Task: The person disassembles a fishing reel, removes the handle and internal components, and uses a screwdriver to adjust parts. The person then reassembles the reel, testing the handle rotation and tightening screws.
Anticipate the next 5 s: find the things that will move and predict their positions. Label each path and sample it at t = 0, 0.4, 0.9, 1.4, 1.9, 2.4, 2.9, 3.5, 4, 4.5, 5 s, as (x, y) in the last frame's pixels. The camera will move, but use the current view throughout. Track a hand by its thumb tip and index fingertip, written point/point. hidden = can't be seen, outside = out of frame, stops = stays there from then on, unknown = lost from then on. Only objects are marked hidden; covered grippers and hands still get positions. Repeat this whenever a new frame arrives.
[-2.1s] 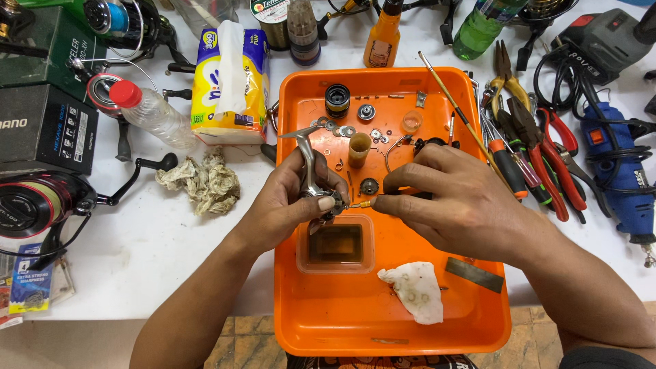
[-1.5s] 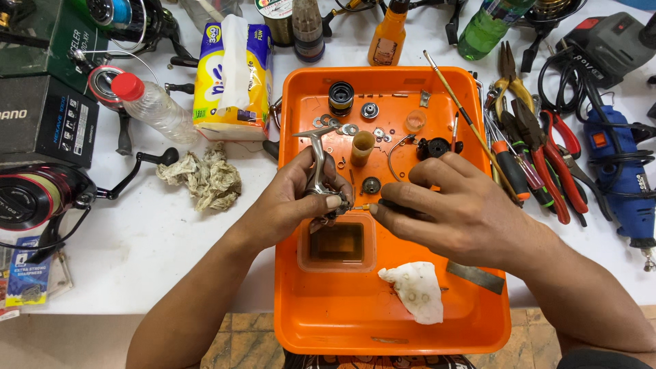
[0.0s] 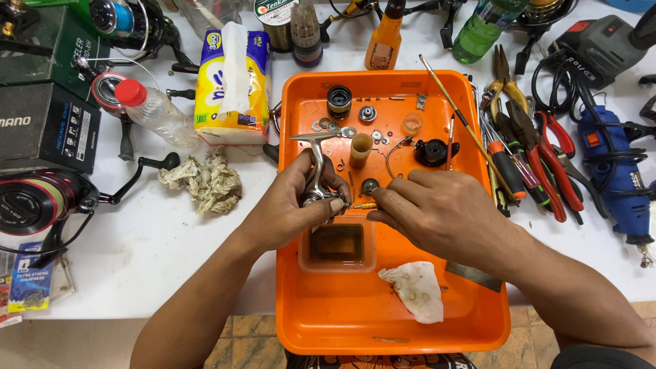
right hand: (365, 215)/(390, 202) (378, 209)/(400, 207) (379, 210)/(395, 204) (367, 214)/(392, 203) (367, 216)/(399, 206) (373, 213)/(397, 203) (384, 213)/(390, 205) (388, 202)/(388, 197) (377, 215)/(382, 195) (386, 207)/(384, 205) (371, 214)/(366, 197)

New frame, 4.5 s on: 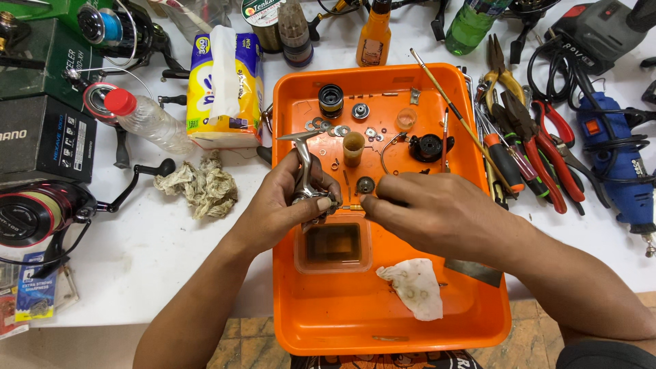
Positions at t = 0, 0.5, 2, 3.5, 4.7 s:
silver fishing reel body: (305, 189) (306, 191) (313, 201) (306, 197) (312, 201)
small screwdriver with black handle and gold collar: (360, 207) (373, 208) (381, 216) (357, 195) (356, 203)
left hand: (329, 200)/(315, 184) (329, 203)/(326, 181) (340, 216)/(327, 199) (334, 207)/(304, 195) (339, 213)/(316, 199)
right hand: (377, 206)/(374, 204) (363, 213)/(358, 197) (364, 234)/(369, 206) (365, 195)/(360, 187) (361, 212)/(358, 198)

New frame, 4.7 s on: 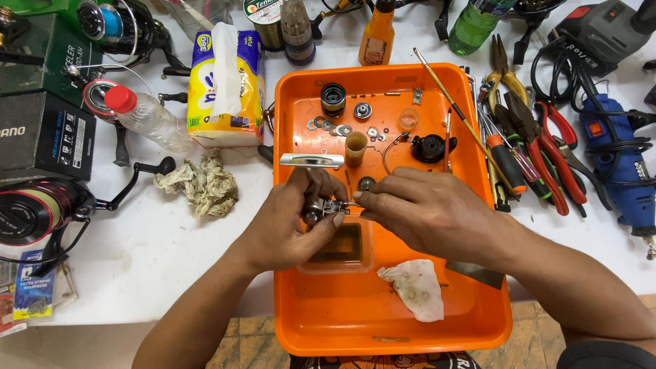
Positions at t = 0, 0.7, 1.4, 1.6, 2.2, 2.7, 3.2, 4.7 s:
silver fishing reel body: (315, 201) (322, 204) (328, 205) (339, 215) (332, 214) (338, 218) (344, 229) (304, 192)
left hand: (342, 213)/(319, 200) (347, 223)/(333, 210) (343, 219)/(341, 199) (355, 225)/(353, 212) (348, 214)/(347, 209) (351, 222)/(342, 216) (352, 227)/(345, 220) (335, 204)/(313, 188)
right hand: (364, 213)/(361, 199) (367, 211)/(367, 208) (365, 200)/(370, 203) (374, 209)/(374, 224) (368, 202)/(370, 201) (372, 206)/(372, 204) (365, 209)/(370, 216) (372, 208)/(361, 199)

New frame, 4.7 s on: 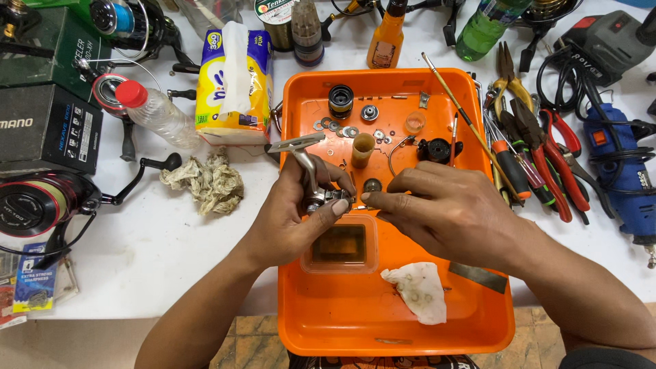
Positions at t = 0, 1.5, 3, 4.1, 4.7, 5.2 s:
silver fishing reel body: (314, 191) (325, 200) (329, 203) (320, 199) (323, 202) (318, 198)
small screwdriver with black handle and gold collar: (367, 207) (379, 218) (390, 224) (365, 216) (385, 224) (363, 215)
left hand: (344, 203)/(323, 187) (351, 214)/(345, 192) (348, 220)/(342, 201) (346, 205)/(335, 192) (348, 212)/(335, 197) (343, 200)/(334, 196)
right hand: (381, 209)/(370, 199) (372, 222)/(366, 221) (377, 246)/(376, 219) (371, 215)/(374, 216) (367, 234)/(370, 223) (371, 211)/(367, 207)

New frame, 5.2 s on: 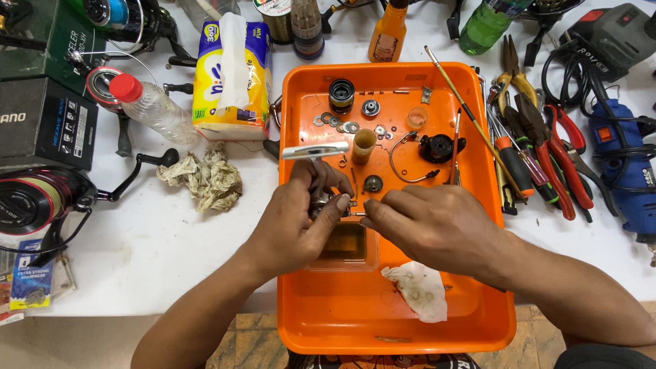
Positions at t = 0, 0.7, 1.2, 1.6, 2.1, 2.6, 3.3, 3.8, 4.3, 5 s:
silver fishing reel body: (318, 196) (323, 195) (329, 203) (325, 196) (328, 204) (321, 190) (329, 188) (335, 194) (332, 189) (319, 189)
small screwdriver with black handle and gold collar: (363, 214) (363, 215) (362, 222) (360, 227) (355, 235) (366, 211) (384, 204) (387, 206) (403, 182) (380, 209)
left hand: (343, 198)/(333, 195) (347, 199)/(339, 191) (349, 209)/(345, 195) (339, 193)/(334, 193) (338, 202)/(333, 208) (341, 184)/(335, 186) (346, 190)/(349, 172) (352, 194)/(358, 167) (349, 191)/(350, 168) (350, 194)/(342, 178)
right hand: (371, 210)/(368, 206) (369, 213)/(380, 217) (368, 218)/(375, 235) (363, 230)/(364, 231) (360, 240)/(362, 249) (363, 212)/(356, 201) (367, 210)/(372, 202) (372, 209)/(368, 200) (385, 194)/(386, 173) (388, 211)/(381, 201)

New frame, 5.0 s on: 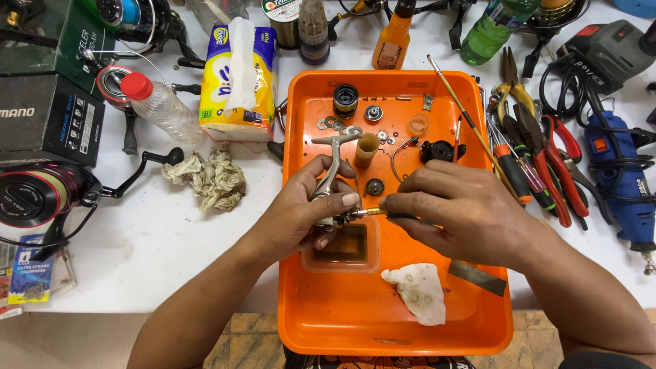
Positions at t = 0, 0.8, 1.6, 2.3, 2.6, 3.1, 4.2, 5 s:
silver fishing reel body: (324, 191) (323, 192) (314, 190) (317, 193) (314, 191) (320, 203) stops
small screwdriver with black handle and gold collar: (383, 211) (392, 212) (370, 213) (375, 216) (356, 218) (361, 228) (370, 230) (398, 217)
left hand: (354, 196)/(346, 181) (356, 193)/(346, 184) (337, 189)/(336, 183) (335, 191)/(336, 177) (331, 190)/(333, 174) (336, 202)/(339, 191) (339, 202)/(339, 193) (348, 203)/(335, 197)
right hand: (391, 213)/(385, 203) (393, 213)/(383, 212) (360, 216)/(380, 223) (367, 222)/(364, 209) (363, 220)/(359, 214) (365, 229)/(366, 236) (364, 229)/(361, 234) (387, 229)/(388, 211)

